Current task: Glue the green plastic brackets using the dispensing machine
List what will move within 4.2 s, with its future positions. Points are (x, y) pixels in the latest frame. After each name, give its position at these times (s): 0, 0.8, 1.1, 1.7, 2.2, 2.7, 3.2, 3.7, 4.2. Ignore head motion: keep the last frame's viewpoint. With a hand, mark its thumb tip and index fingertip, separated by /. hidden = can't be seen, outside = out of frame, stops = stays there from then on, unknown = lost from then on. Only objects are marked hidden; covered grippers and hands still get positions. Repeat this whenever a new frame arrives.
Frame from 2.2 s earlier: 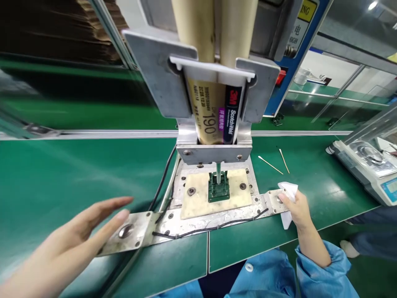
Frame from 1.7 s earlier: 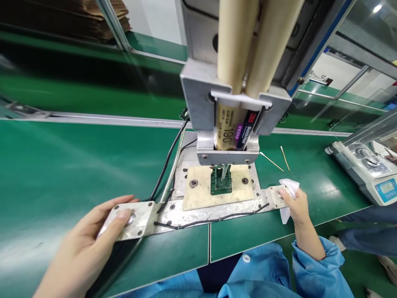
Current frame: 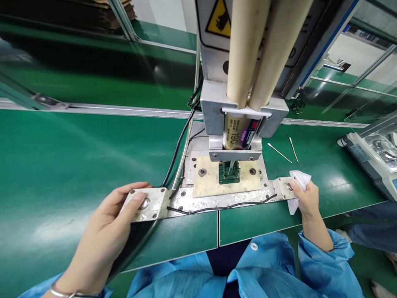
green plastic bracket: (229, 172) (229, 172) (229, 172) (229, 172) (229, 172) (229, 172) (231, 169) (219, 223) outside
white wiping cloth: (298, 185) (299, 185) (300, 185) (300, 185) (302, 184) (301, 185) (299, 185) (302, 185) (255, 278)
left hand: (147, 192)/(147, 186) (147, 192)/(148, 186) (148, 192)/(148, 185) (146, 192)/(148, 186) (145, 192)/(147, 186) (147, 191)/(130, 173) (235, 179)/(229, 157) (223, 198)/(229, 210) (223, 246)/(231, 274)
right hand: (290, 181)/(292, 175) (290, 182)/(292, 176) (292, 182)/(294, 176) (292, 181)/(295, 176) (292, 181)/(295, 175) (291, 182)/(294, 177) (290, 183)/(293, 177) (296, 181)/(299, 178) outside

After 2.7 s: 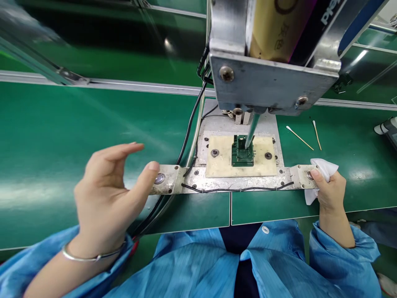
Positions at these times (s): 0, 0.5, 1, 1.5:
green plastic bracket: (243, 151) (245, 150) (231, 206) (217, 293)
white wiping cloth: (321, 175) (319, 175) (322, 175) (270, 270)
left hand: (160, 166)/(143, 147) (249, 162)/(243, 137) (237, 181)/(242, 193) (236, 231)/(242, 256)

